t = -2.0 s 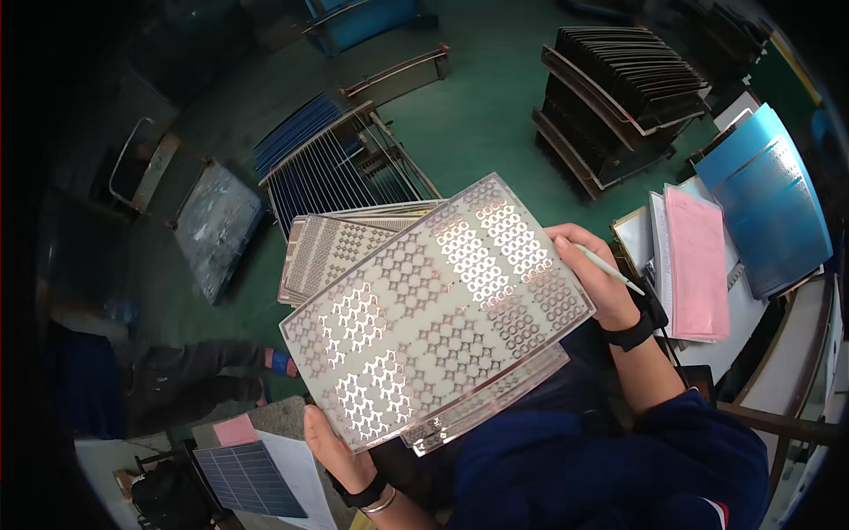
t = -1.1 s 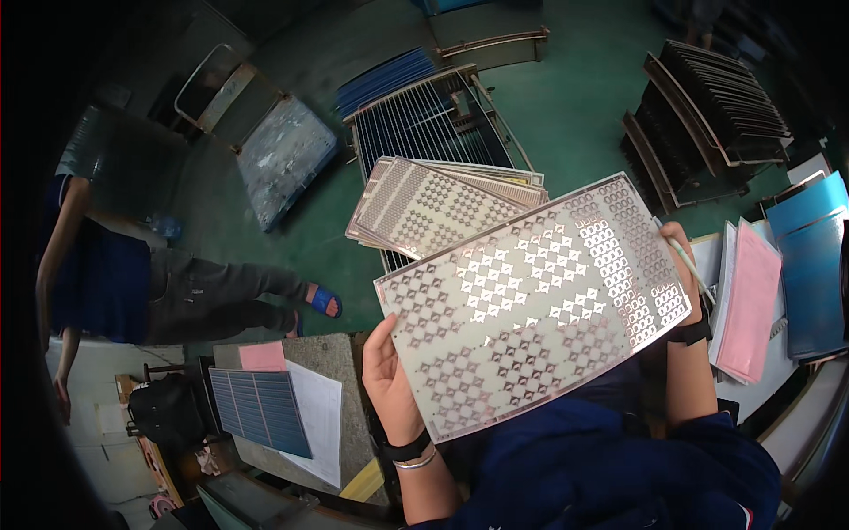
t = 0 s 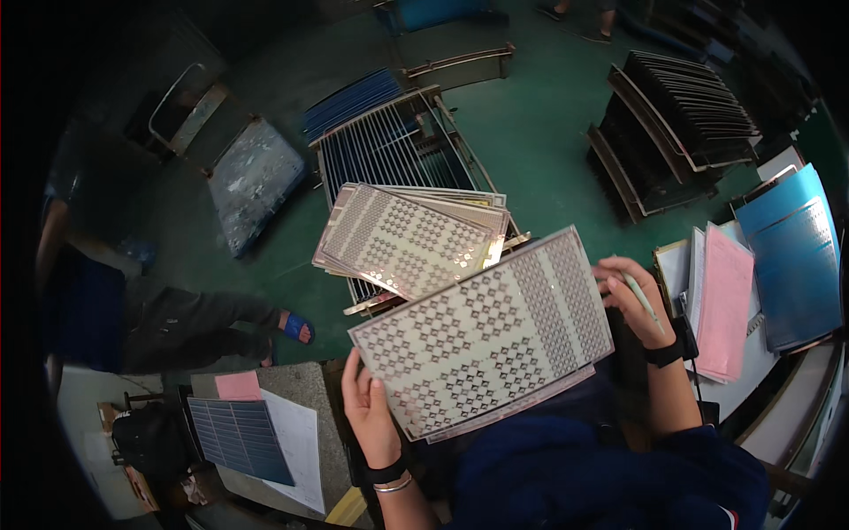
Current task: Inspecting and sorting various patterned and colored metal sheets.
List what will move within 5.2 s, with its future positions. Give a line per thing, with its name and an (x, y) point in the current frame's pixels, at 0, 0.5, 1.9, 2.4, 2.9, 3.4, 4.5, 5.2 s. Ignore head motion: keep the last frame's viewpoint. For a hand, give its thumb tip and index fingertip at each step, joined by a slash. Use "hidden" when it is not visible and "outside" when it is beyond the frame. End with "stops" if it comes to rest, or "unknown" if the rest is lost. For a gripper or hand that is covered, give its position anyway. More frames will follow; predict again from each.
pale green copper-patterned sheet: (486, 337) (496, 385) stops
pale green copper-patterned sheet: (409, 242) (395, 249) (387, 241) (420, 309) (415, 320) (378, 367) (490, 304) (483, 318)
pale green pen-like tool: (642, 301) (502, 265) (505, 321) (599, 237) (607, 257) (662, 243) (641, 278) (651, 268)
left hand: (381, 379)/(360, 352) (411, 322)/(399, 309) (417, 276)/(410, 272) (457, 328)/(458, 312) (444, 341)/(450, 307) (393, 375)/(397, 354) (342, 376)/(354, 351) (365, 379)/(361, 365)
right hand: (611, 280)/(600, 268) (492, 246)/(483, 228) (495, 320)/(487, 316) (567, 217)/(535, 211) (560, 230)/(541, 213) (626, 205)/(601, 186) (598, 244)/(574, 241) (621, 241)/(613, 236)

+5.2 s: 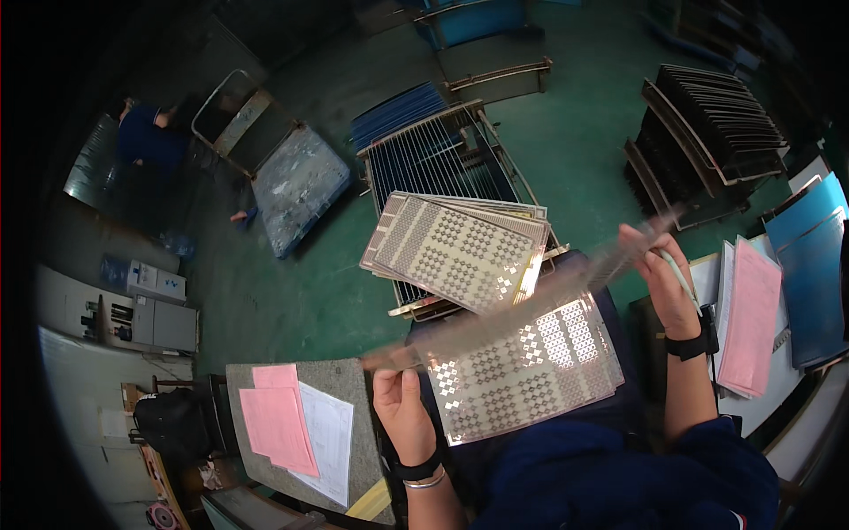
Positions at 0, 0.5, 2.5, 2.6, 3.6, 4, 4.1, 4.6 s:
pale green copper-patterned sheet: (524, 307) (519, 320) (487, 298) (488, 300) (508, 246) (500, 282) (507, 288) (524, 306)
pale green pen-like tool: (678, 277) (671, 279) (624, 301) (626, 301) (620, 302) (693, 278) (695, 281) (686, 280)
left hand: (408, 372)/(406, 359) (392, 366)/(391, 336) (410, 341)/(426, 313) (411, 341)/(426, 313) (406, 374)/(432, 331) (415, 371)/(424, 339) (406, 372)/(419, 338) (402, 363)/(418, 331)
right hand: (650, 251)/(643, 246) (644, 254)/(634, 238) (575, 274)/(553, 268) (576, 274)/(554, 268) (584, 266)/(564, 247) (660, 237)/(643, 221) (662, 241)/(643, 227) (649, 254)/(630, 245)

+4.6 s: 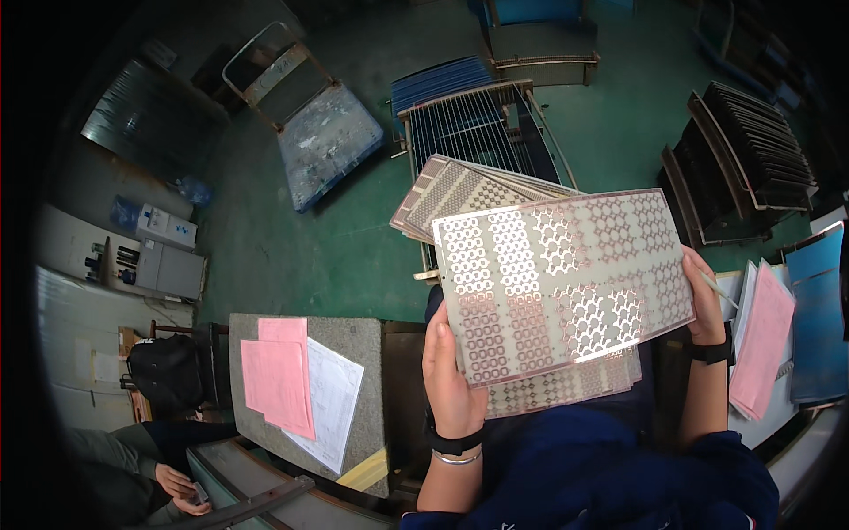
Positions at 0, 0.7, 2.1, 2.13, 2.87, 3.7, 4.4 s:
pale green copper-patterned sheet: (568, 285) (565, 288) (562, 276) (563, 278) (568, 275) (567, 227) (573, 271)
pale green pen-like tool: (716, 289) (715, 293) (673, 315) (673, 315) (676, 321) (652, 322) (726, 306)
left hand: (438, 326)/(457, 295) (439, 324)/(465, 313) (500, 342)/(506, 320) (502, 342)/(509, 323) (499, 345)/(504, 324) (472, 340)/(479, 302) (414, 339)/(441, 311)
right hand: (687, 256)/(668, 245) (684, 256)/(667, 246) (642, 275)/(623, 265) (641, 276)/(623, 267) (644, 284)/(628, 275) (625, 282)/(611, 261) (699, 267)/(680, 257)

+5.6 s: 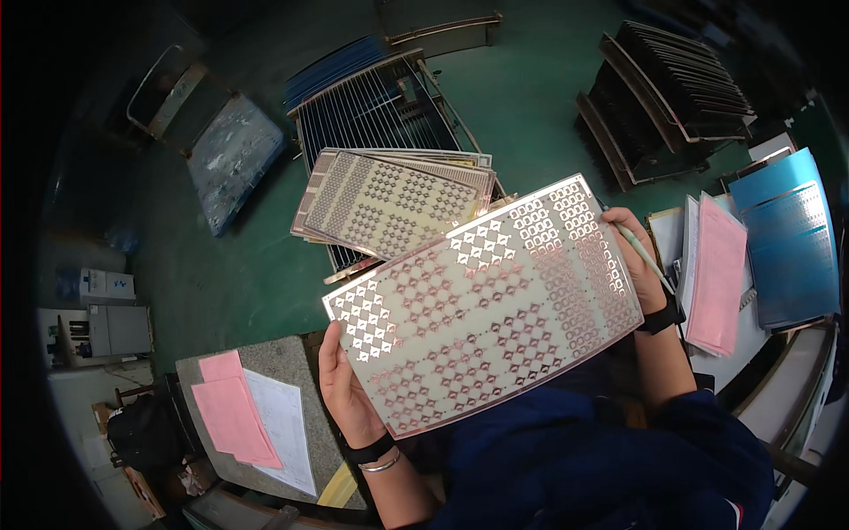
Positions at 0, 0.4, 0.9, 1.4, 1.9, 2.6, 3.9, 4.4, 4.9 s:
pale green copper-patterned sheet: (488, 310) (494, 377) stops
pale green copper-patterned sheet: (395, 205) (395, 205) (388, 212) (383, 200) (481, 202) (457, 264) (361, 279) (378, 277) (387, 272)
pale green pen-like tool: (643, 256) (606, 259) (476, 216) (487, 225) (612, 225) (660, 235) (601, 282) (589, 287) (592, 282)
left hand: (346, 354)/(336, 322) (359, 352)/(358, 338) (406, 274)/(397, 264) (407, 253)/(398, 241) (448, 333)/(439, 299) (338, 349)/(355, 309) (335, 336)/(336, 299) (328, 327)/(336, 294) (330, 325)/(338, 292)
right hand: (610, 228)/(601, 220) (579, 238)/(570, 237) (472, 221)/(462, 207) (475, 206)/(470, 193) (558, 193)/(534, 183) (621, 197)/(596, 185) (540, 261)/(514, 260) stops

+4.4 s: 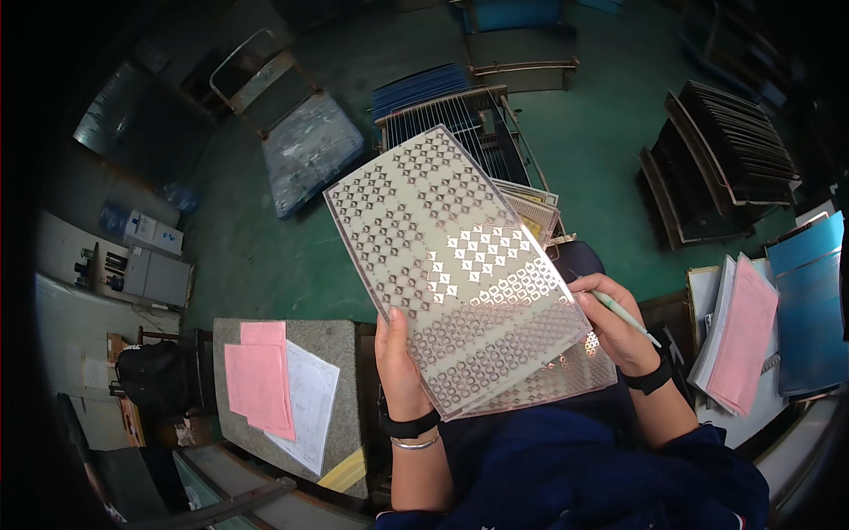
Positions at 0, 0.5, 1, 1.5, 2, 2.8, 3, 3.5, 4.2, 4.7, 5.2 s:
pale green copper-patterned sheet: (454, 272) (461, 271) (522, 231) (535, 265) (544, 277) (530, 279) (524, 275) (522, 278) (541, 298) (546, 321) (551, 314)
pale green pen-like tool: (625, 317) (627, 314) (629, 307) (702, 293) (696, 292) (700, 297) (695, 297) (684, 293) (676, 279) (684, 281) (677, 271)
left hand: (395, 308)/(406, 284) (397, 307)/(408, 283) (430, 334)/(447, 299) (449, 334)/(453, 306) unknown
right hand: (584, 294)/(568, 289) (583, 290)/(564, 290) (592, 266)/(573, 245) (679, 246)/(665, 232) (672, 251)/(659, 241) (670, 256)/(651, 247) (666, 262)/(649, 253) (656, 259)/(642, 254) (655, 263)/(650, 252) (658, 246)/(664, 244) (660, 252)/(665, 235)

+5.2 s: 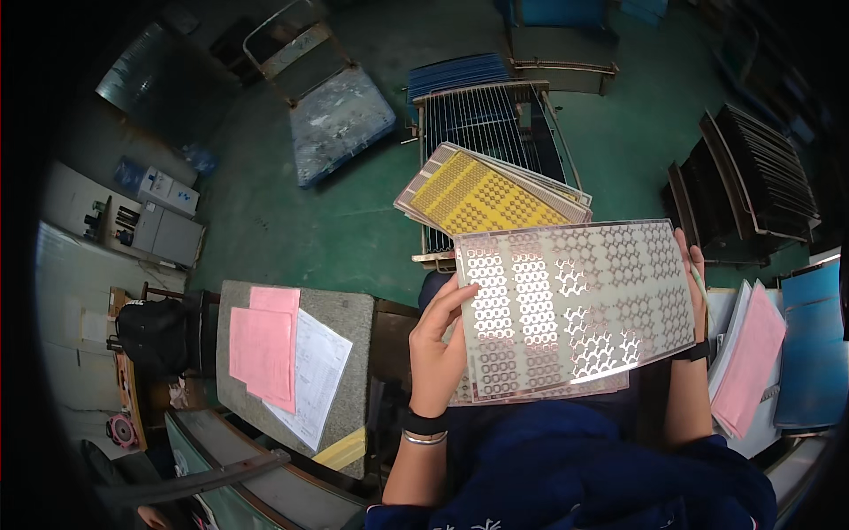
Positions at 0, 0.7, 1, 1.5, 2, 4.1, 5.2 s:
pale green copper-patterned sheet: (578, 310) (581, 306) (579, 306) (571, 306) (540, 344) hidden hidden
yellow copper-patterned sheet: (491, 201) (491, 201) (491, 201) (491, 201) (491, 201) (544, 272) (590, 315)
pale green pen-like tool: (699, 285) (698, 285) (701, 287) (709, 297) (619, 275) (662, 317) (670, 261)
left hand: (470, 313)/(471, 288) (471, 307)/(477, 280) (467, 310)/(472, 282) (438, 320)/(442, 295) (459, 302)/(455, 280) (463, 292)/(481, 290) (484, 294)/(483, 280)
right hand: (685, 264)/(692, 248) (686, 260)/(684, 245) (686, 261)/(691, 247) (692, 268)/(698, 253) (609, 251)/(602, 242) (627, 284)/(607, 274) (645, 260)/(646, 253)

